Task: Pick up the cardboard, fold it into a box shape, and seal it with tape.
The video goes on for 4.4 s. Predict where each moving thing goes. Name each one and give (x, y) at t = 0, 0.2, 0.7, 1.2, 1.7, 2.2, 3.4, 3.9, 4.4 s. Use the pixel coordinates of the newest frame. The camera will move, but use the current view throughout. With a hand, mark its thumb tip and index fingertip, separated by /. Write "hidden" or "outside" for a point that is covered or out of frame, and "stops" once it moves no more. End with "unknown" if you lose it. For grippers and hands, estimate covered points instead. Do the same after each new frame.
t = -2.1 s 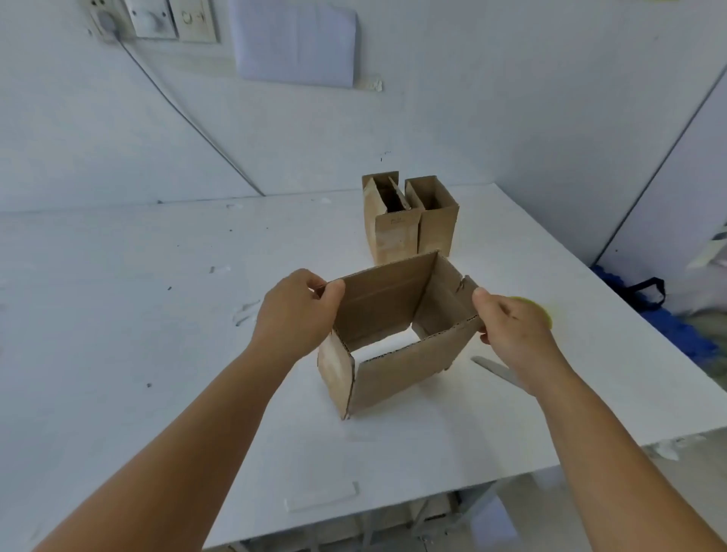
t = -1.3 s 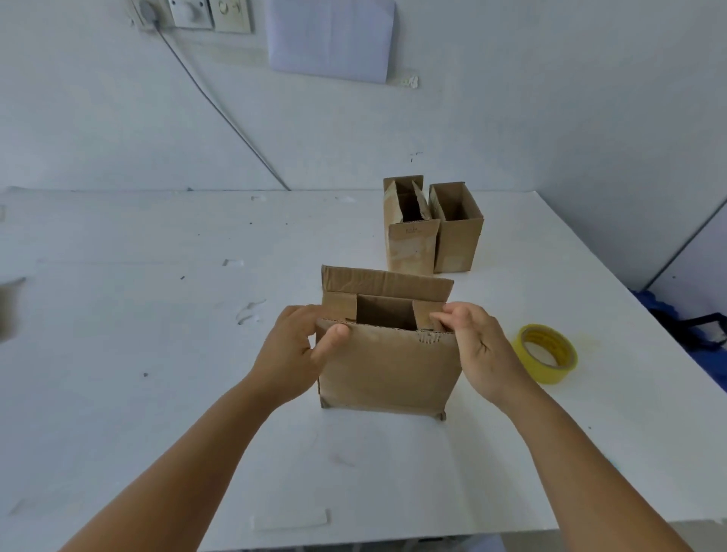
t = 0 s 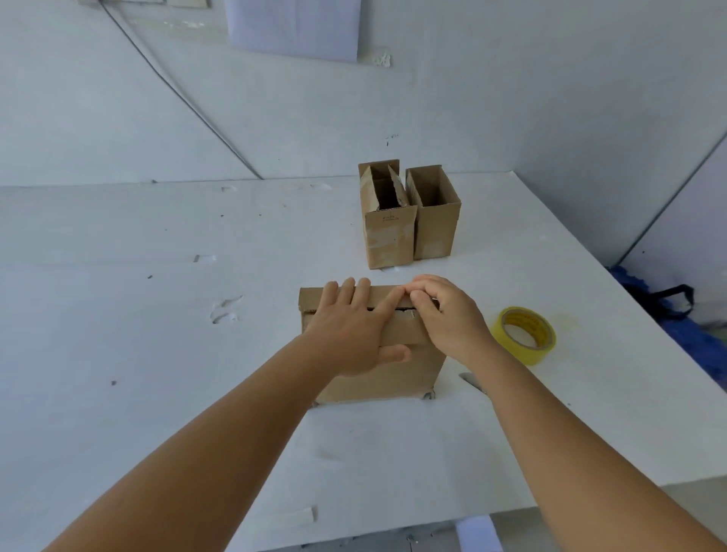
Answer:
yellow tape roll: (524, 335) (524, 335) (524, 335) (530, 332) (500, 279) (417, 248) (391, 255) (390, 271) (362, 272)
left hand: (411, 347)/(403, 281) (417, 336)/(407, 276) (416, 338)/(409, 280) (429, 344)/(405, 281) (426, 343)/(404, 281) (394, 296)/(363, 242) (350, 281)/(349, 264) (344, 280)/(334, 263) (320, 296)/(327, 299)
right hand: (417, 288)/(402, 286) (422, 288)/(403, 280) (488, 329)/(484, 308) (529, 354)/(502, 334) (493, 298)/(482, 279) (423, 283)/(413, 263) (410, 285)/(413, 266) (409, 271)/(412, 250) (379, 275)/(379, 247)

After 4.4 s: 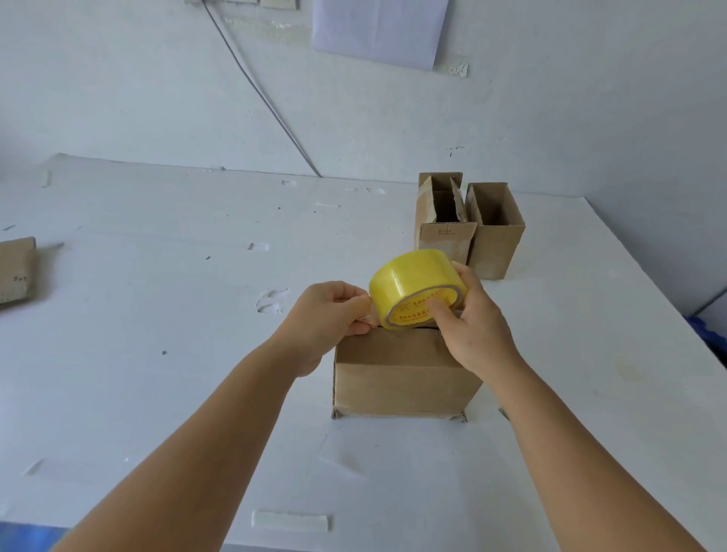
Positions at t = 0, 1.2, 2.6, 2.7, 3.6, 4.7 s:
yellow tape roll: (417, 289) (420, 290) (429, 288) (427, 291) (410, 294) (409, 304)
left hand: (367, 305)/(374, 309) (367, 313)/(378, 301) (373, 298)/(377, 308) (368, 297)/(372, 316) (346, 298)/(335, 308) (355, 312)/(360, 311)
right hand: (431, 293)/(435, 263) (435, 291)/(429, 280) (448, 283)/(441, 275) (448, 285)/(443, 276) (423, 293)/(432, 274) (411, 334)/(412, 303)

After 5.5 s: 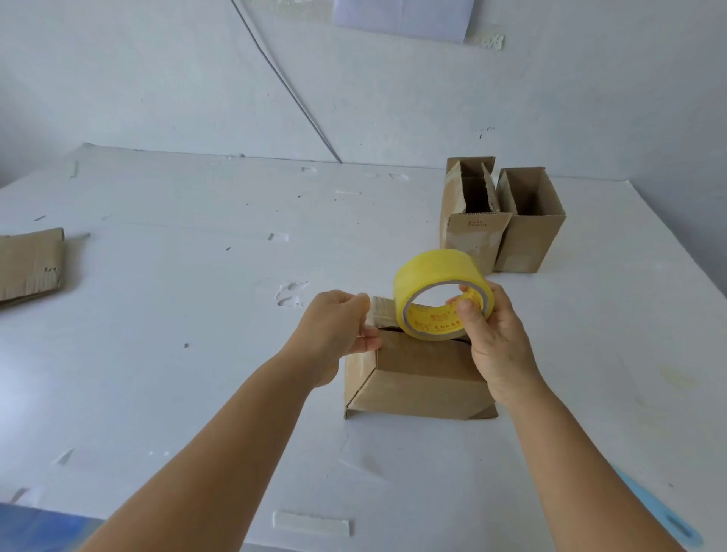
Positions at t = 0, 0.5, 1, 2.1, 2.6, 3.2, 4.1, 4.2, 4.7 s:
brown cardboard box: (420, 366) (420, 366) (420, 366) (429, 364) (426, 361) (420, 359) (390, 347) (378, 349) (369, 359)
yellow tape roll: (443, 295) (463, 300) (472, 306) (490, 313) (534, 344) (518, 374) (497, 341) (484, 349) (495, 370)
left hand: (364, 303)/(362, 314) (337, 304)/(342, 316) (349, 316)/(356, 326) (401, 381)/(403, 278) (397, 383)/(404, 284) (401, 379)/(405, 290) (458, 376)/(460, 292) (446, 385)/(450, 300) (435, 387)/(446, 310)
right hand: (462, 298)/(455, 287) (475, 291)/(484, 275) (480, 297)/(490, 272) (512, 264)/(495, 276) (510, 302)/(505, 309) (486, 328)/(490, 347) (507, 310)/(501, 334) (483, 316)/(486, 337) (464, 343)/(479, 355)

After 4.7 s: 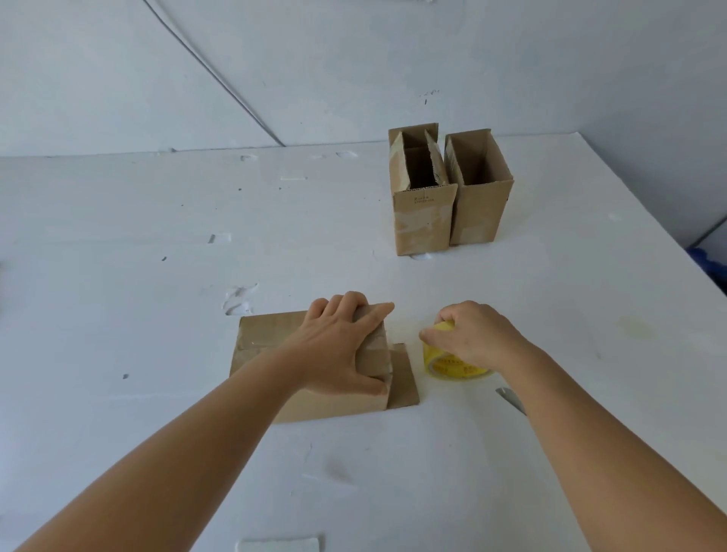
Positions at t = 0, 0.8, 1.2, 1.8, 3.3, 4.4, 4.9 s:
brown cardboard box: (316, 366) (335, 365) (328, 369) (326, 373) (327, 371) (330, 369) (331, 366)
yellow tape roll: (454, 353) (467, 340) (451, 342) (446, 348) (443, 333) (428, 343) (452, 346)
knife with blue handle: (512, 399) (512, 399) (512, 399) (541, 422) (499, 378) hidden hidden
left hand: (391, 383)/(396, 299) (402, 336)/(451, 306) (403, 323)/(449, 302) (401, 327)/(448, 312) (397, 317)/(441, 292) (401, 324)/(443, 299) (423, 329)/(446, 303)
right hand: (420, 329)/(438, 339) (459, 316)/(455, 318) (482, 310)/(466, 298) (536, 407)/(533, 411) (507, 388)/(495, 345) (428, 334)/(441, 337) (448, 333)/(463, 336)

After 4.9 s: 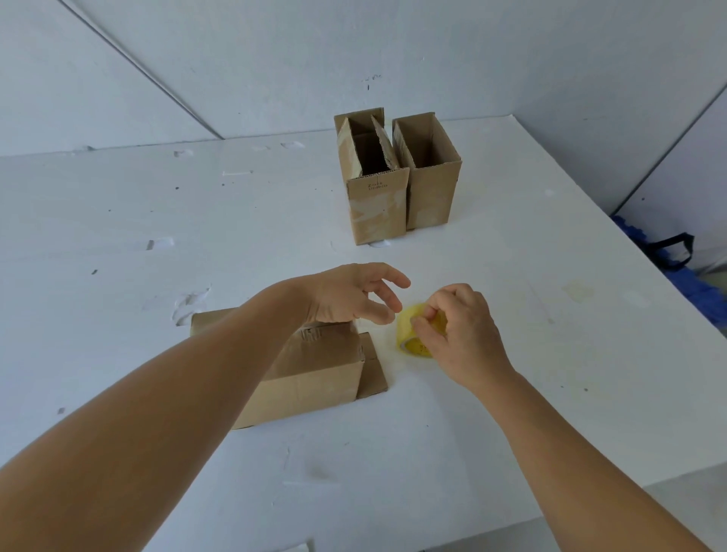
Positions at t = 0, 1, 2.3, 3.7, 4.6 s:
brown cardboard box: (301, 366) (300, 367) (277, 365) (268, 359) (290, 224)
yellow tape roll: (420, 330) (438, 319) (493, 336) stops
left hand: (391, 316)/(410, 289) (382, 261)/(388, 271) (253, 348)/(264, 325) (184, 371)/(197, 346) (229, 247)/(238, 231)
right hand: (415, 318)/(429, 319) (437, 307)/(435, 300) (340, 329)/(344, 358) (313, 339)/(315, 340) (299, 264)/(300, 235)

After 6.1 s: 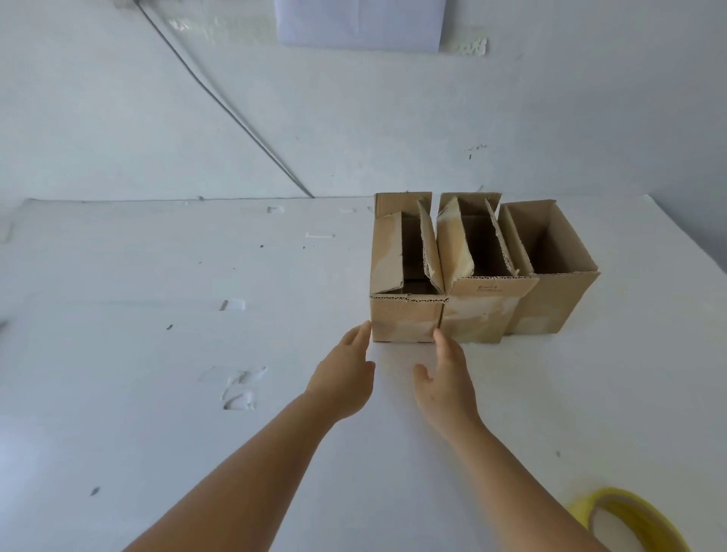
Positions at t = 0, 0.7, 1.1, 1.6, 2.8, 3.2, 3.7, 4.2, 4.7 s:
flattened cardboard box: outside outside outside outside outside outside (23, 505) outside outside
left hand: (368, 356)/(369, 314) (143, 508)/(148, 440) outside outside outside outside outside outside outside
right hand: (420, 361)/(436, 323) (192, 502)/(213, 421) outside outside outside outside outside outside outside

